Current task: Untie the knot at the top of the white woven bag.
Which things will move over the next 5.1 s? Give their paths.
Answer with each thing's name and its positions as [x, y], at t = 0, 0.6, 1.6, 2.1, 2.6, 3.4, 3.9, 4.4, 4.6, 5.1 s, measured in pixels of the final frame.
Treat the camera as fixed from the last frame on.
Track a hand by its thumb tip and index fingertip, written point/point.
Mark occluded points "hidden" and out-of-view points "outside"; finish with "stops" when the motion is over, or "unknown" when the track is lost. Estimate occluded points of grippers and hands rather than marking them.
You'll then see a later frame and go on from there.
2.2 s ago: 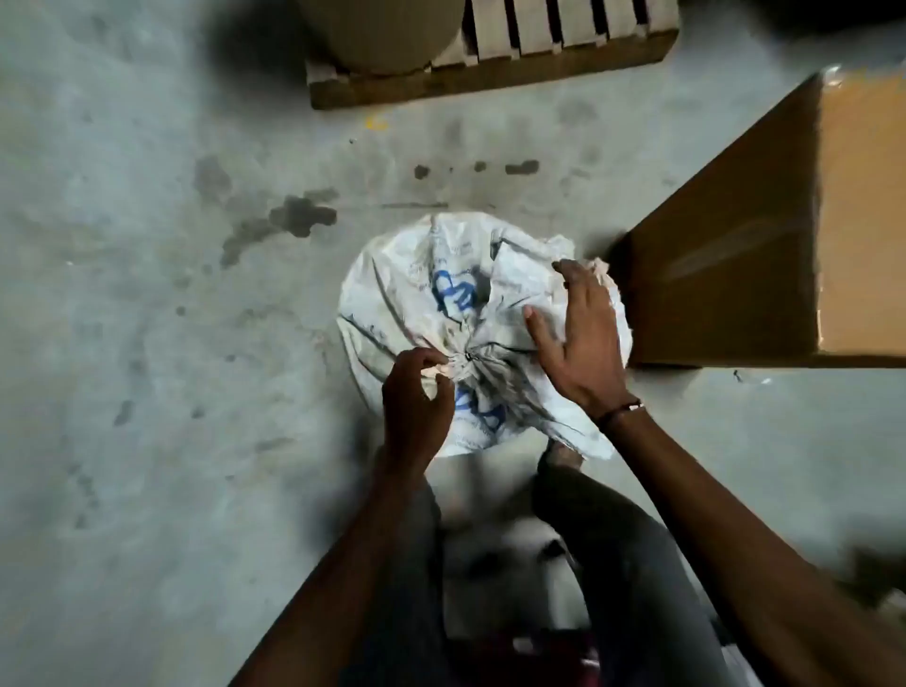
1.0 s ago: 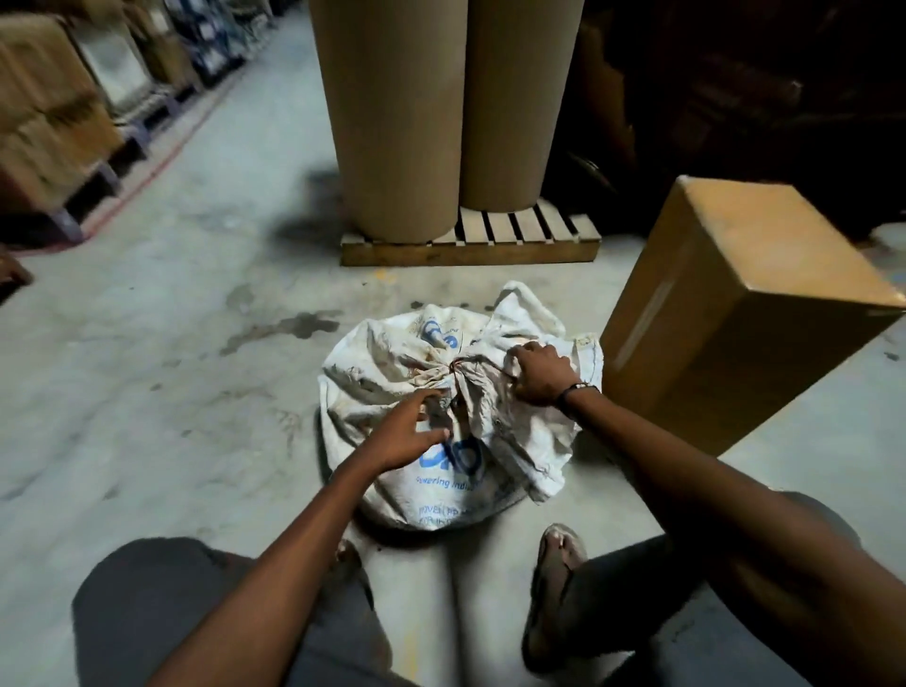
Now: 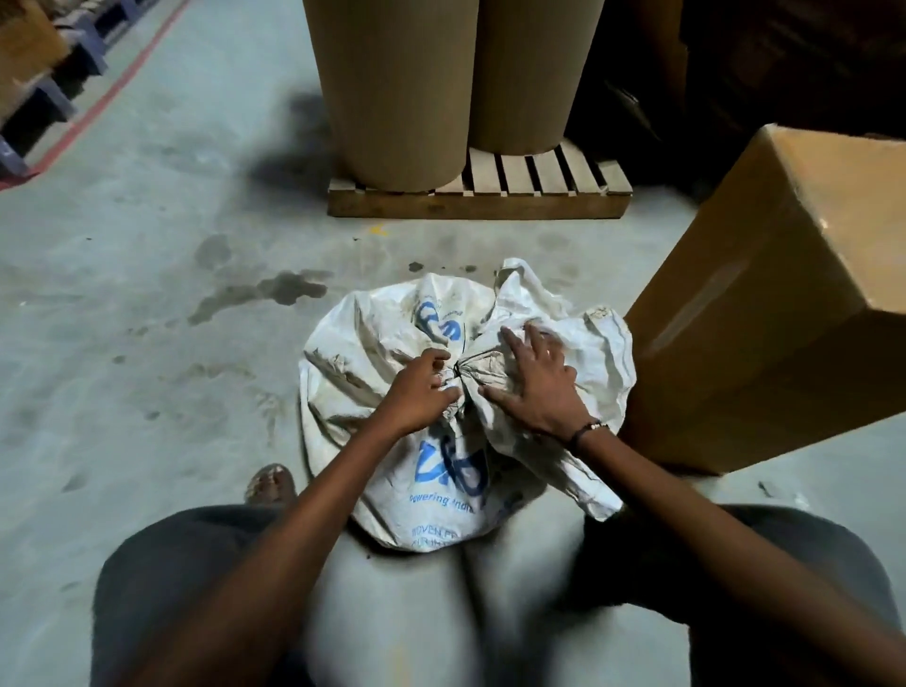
white woven bag: [453, 404] [466, 382] [470, 392] [468, 389] [465, 365] [439, 360] [446, 360] [464, 375] [464, 378] [478, 383]
thin black rope: [457, 370] [468, 359] [474, 375] [464, 362] [447, 347] [419, 325] [443, 323] [468, 345] [476, 354] [483, 362]
left hand: [458, 394]/[447, 359] [464, 377]/[467, 364] [473, 383]/[465, 384] [495, 408]/[469, 338] [454, 314]/[438, 312] [419, 300]/[392, 300] [445, 299]/[427, 300] [438, 350]/[459, 326] [453, 349]/[462, 339] [487, 347]/[486, 347]
right hand: [482, 391]/[505, 333] [521, 337]/[517, 330] [496, 384]/[498, 375] [514, 370]/[514, 314] [457, 356]/[459, 335] [437, 309]/[440, 321] [450, 324]/[459, 278] [480, 343]/[475, 327] [485, 360]/[479, 334] [482, 363]/[497, 349]

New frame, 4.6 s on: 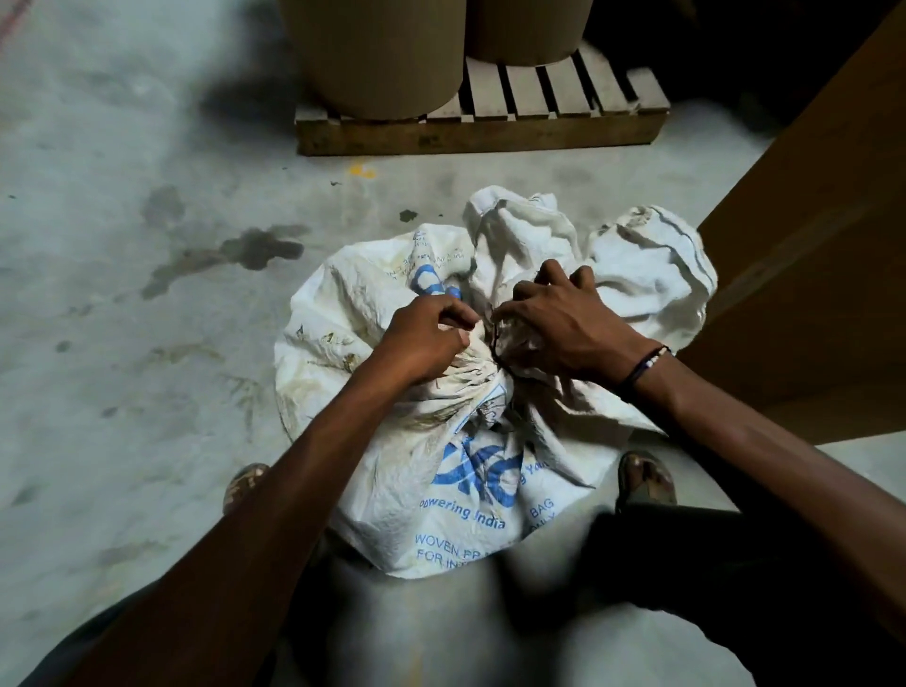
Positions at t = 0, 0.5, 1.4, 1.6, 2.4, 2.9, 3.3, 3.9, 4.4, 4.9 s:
white woven bag: [478, 380] [499, 389] [496, 386] [501, 383] [503, 382] [504, 378] [503, 379] [482, 397] [485, 398] [494, 397]
thin black rope: [494, 344] [505, 359] [507, 357] [509, 352] [496, 359] [496, 352] [496, 349] [482, 374] [488, 389] [491, 383]
left hand: [461, 339]/[474, 325] [509, 336]/[509, 336] [506, 358]/[484, 362] [505, 350]/[490, 364] [488, 365]/[481, 371] [480, 337]/[491, 349] [492, 327]/[499, 337] [467, 359]/[472, 369] [478, 393]/[479, 411] [468, 376]/[475, 376]
right hand: [507, 354]/[497, 315] [506, 366]/[525, 340] [514, 365]/[527, 348] [518, 356]/[533, 335] [504, 361]/[519, 341] [508, 351]/[527, 333] [514, 352]/[532, 337] [500, 364]/[492, 350] [507, 393]/[499, 362] [509, 378]/[507, 356]

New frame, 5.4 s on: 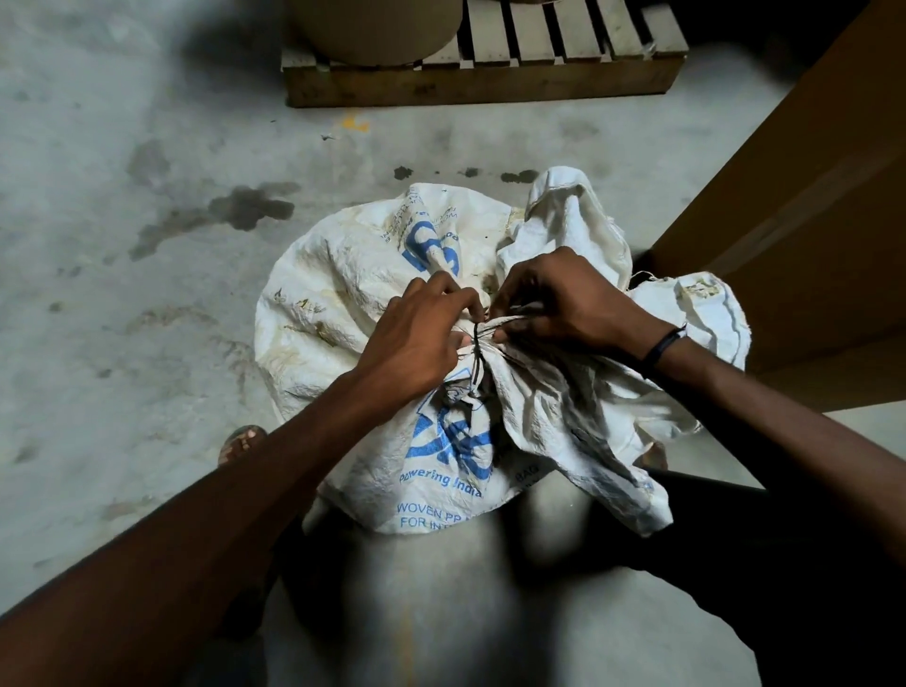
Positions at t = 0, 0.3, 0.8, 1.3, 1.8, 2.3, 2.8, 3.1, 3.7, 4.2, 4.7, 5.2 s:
white woven bag: [478, 357] [478, 354] [482, 352] [483, 350] [485, 350] [482, 349] [475, 350] [476, 351] [476, 350] [473, 351] [470, 361] [499, 356]
thin black rope: [477, 340] [480, 328] [481, 323] [481, 322] [486, 330] [480, 328] [467, 322] [470, 321] [464, 281] [458, 276] [488, 293] [484, 246]
left hand: [466, 333]/[480, 315] [474, 315]/[470, 302] [471, 329]/[473, 322] [488, 321]/[478, 329] [470, 313]/[481, 322] [483, 321]/[476, 328] [464, 304]/[463, 315] [465, 316]/[467, 308] [448, 289]/[454, 288] [437, 258]/[445, 276] [475, 265]/[485, 282] [468, 223]/[474, 232]
right hand: [494, 334]/[495, 311] [498, 324]/[512, 312] [501, 318]/[512, 306] [500, 321]/[512, 311] [514, 308]/[516, 306] [515, 306]/[512, 302] [503, 310]/[486, 305] [503, 322]/[494, 312] [488, 329]/[472, 306] [477, 307]/[478, 263] [485, 349]/[523, 320] [499, 285]/[518, 270]

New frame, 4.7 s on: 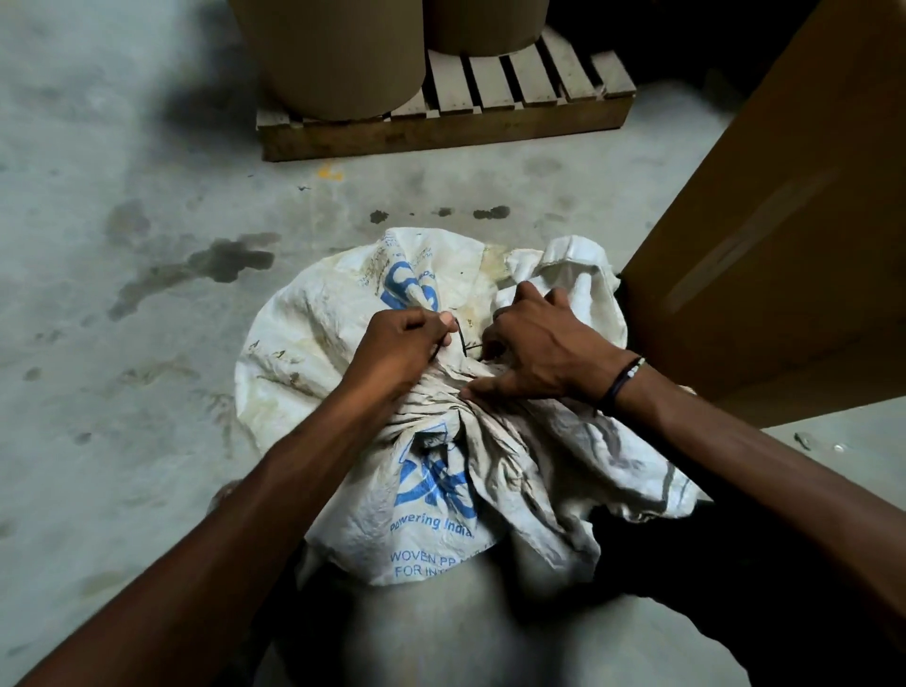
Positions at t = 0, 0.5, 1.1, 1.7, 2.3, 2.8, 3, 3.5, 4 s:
white woven bag: [450, 404] [472, 399] [470, 408] [454, 411] [454, 413] [461, 409] [456, 405] [422, 381] [410, 398]
thin black rope: [462, 337] [454, 294] [455, 303] [447, 324] [450, 285] [450, 285] [450, 285] hidden hidden
left hand: [447, 311]/[458, 327] [437, 274]/[443, 282] [436, 270]/[442, 285] [443, 304]/[448, 309] [520, 401]/[483, 358] [501, 383]/[508, 355] [446, 342]/[449, 325] [304, 296]/[303, 310] [325, 331]/[321, 328]
right hand: [463, 391]/[499, 359] [471, 330]/[489, 313] [468, 351]/[516, 311] [444, 334]/[449, 300] [460, 293]/[472, 291] [523, 243]/[532, 237] [617, 186]/[613, 184] [578, 211]/[585, 209] [381, 310]/[379, 332]

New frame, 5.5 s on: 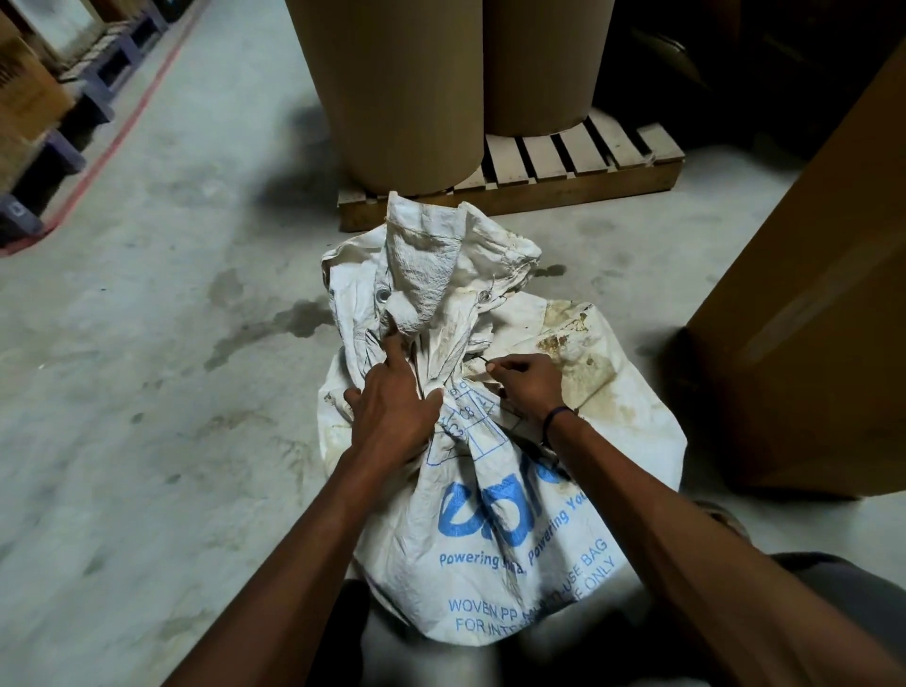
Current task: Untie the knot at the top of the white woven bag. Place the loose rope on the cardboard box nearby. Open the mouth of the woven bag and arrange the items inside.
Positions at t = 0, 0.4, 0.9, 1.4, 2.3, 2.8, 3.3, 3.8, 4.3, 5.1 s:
white woven bag: [481, 432] [483, 422] [471, 400] [471, 400] [471, 400] [471, 400] [471, 400] [471, 400] [471, 400] [483, 419]
thin black rope: [484, 361] [492, 380] [600, 504] [650, 608] outside outside outside outside stops
left hand: [436, 387]/[396, 339] [481, 410]/[450, 342] [556, 545]/[564, 571] outside outside outside outside [867, 273]/[876, 281] [439, 414]/[427, 403] [500, 330]/[465, 301]
right hand: [490, 370]/[490, 370] [515, 397]/[519, 408] [676, 539]/[675, 546] outside outside outside outside outside [643, 371]/[647, 365] [554, 274]/[575, 275]

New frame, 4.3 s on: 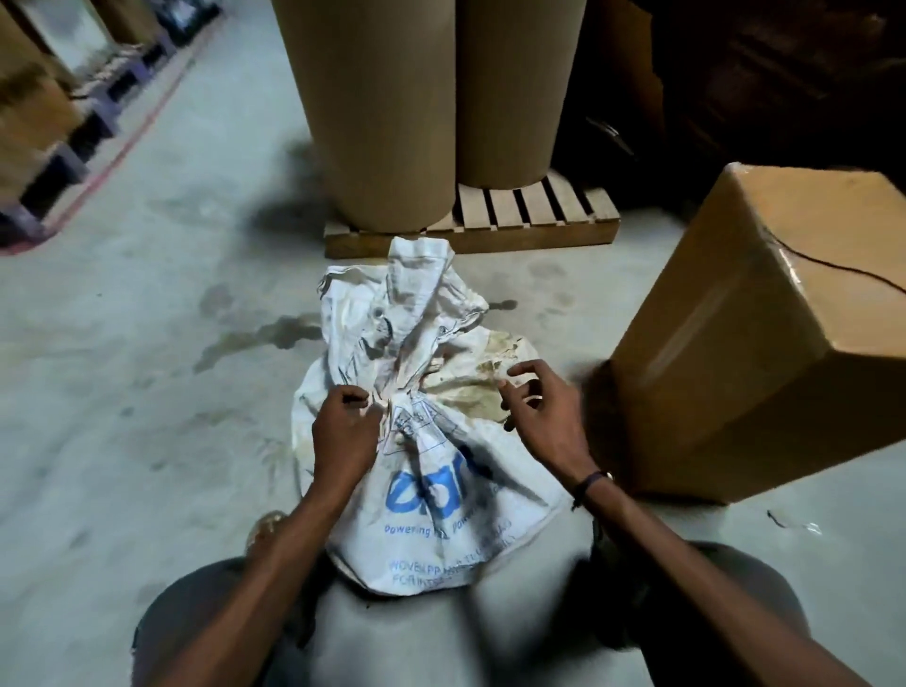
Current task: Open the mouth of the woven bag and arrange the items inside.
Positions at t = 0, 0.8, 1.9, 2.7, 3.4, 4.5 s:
white woven bag: [425, 432] [423, 421] [428, 432] [424, 474] [424, 470] [421, 442]
left hand: [378, 407]/[370, 400] [424, 354]/[402, 333] [391, 370]/[379, 359] [330, 553]/[318, 601] [399, 461]/[348, 400] [307, 489]/[255, 487]
right hand: [505, 385]/[509, 381] [458, 320]/[477, 320] [439, 465]/[452, 402] [445, 442]/[441, 385] [460, 500]/[417, 430] [435, 450]/[441, 444]

